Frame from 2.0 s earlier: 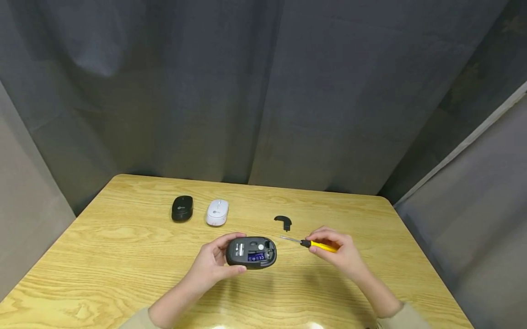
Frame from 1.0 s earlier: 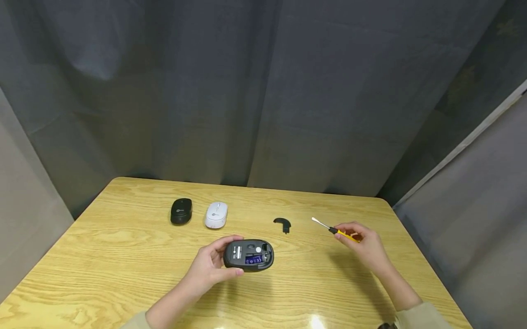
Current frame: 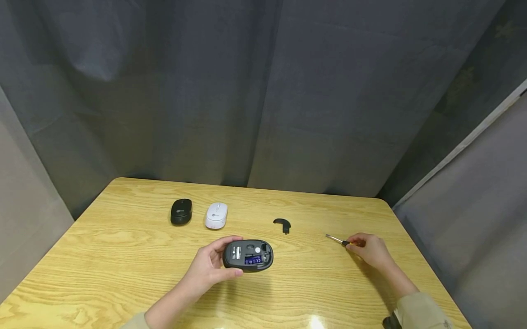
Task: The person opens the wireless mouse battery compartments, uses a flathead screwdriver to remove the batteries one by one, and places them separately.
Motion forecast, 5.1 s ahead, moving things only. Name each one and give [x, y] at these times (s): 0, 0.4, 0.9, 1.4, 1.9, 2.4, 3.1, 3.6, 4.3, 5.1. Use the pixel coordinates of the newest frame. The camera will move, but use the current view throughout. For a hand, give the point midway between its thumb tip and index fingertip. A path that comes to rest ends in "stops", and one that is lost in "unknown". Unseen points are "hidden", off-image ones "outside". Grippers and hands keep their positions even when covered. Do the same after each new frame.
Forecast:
black wireless mouse: [249, 255] [249, 255] [249, 255] [249, 254] [247, 252] [249, 252] [254, 251] [257, 252] [259, 252] [258, 244]
blue battery: [254, 260] [255, 260] [254, 259] [255, 259] [254, 257] [255, 256] [261, 256] [264, 256] [266, 256] [281, 243]
left hand: [251, 252] [251, 252] [251, 251] [252, 251] [250, 250] [252, 249] [257, 248] [260, 248] [262, 249] [262, 241]
right hand: [352, 243] [356, 241] [355, 242] [356, 236] [346, 226] [331, 225] [302, 240] [284, 251] [282, 254] [298, 242]

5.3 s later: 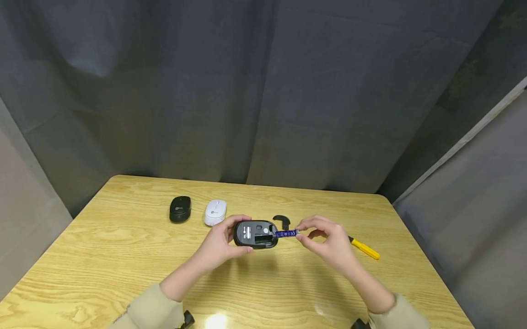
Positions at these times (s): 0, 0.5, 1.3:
black wireless mouse: [256, 234] [256, 220] [254, 217]
blue battery: [287, 233] [300, 219] [305, 220]
left hand: [260, 232] [261, 218] [260, 214]
right hand: [303, 233] [316, 219] [318, 218]

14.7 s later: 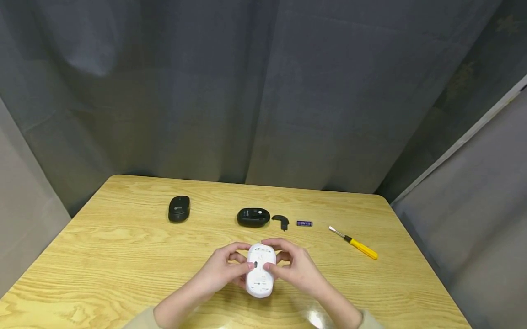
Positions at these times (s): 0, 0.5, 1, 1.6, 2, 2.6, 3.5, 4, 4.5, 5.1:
white battery cover: [266, 253] [268, 252] [269, 249] [268, 243] [271, 235] [281, 234] [286, 243] [284, 242] [284, 244] [284, 247]
right hand: [271, 253] [272, 252] [272, 250] [275, 241] [279, 233] [290, 231] [295, 237] [293, 237] unknown

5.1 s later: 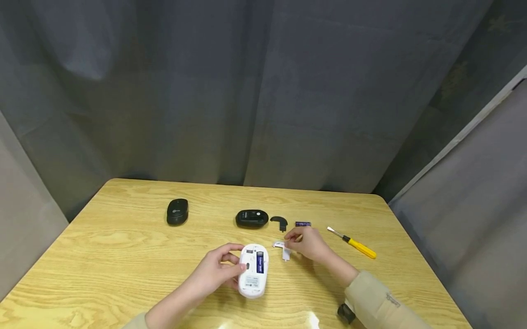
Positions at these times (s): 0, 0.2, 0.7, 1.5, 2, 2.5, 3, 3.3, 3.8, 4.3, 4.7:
white wireless mouse: [254, 271] [254, 270] [255, 270] [261, 273] [263, 278] [263, 285] [264, 279] [268, 266] [266, 256] [262, 255] [260, 256]
left hand: [255, 254] [255, 253] [256, 254] [263, 255] [265, 259] [267, 266] [264, 259] [263, 256] [268, 255] stops
right hand: [293, 240] [292, 237] [290, 233] [279, 240] [273, 252] [272, 261] [275, 256] [279, 244] stops

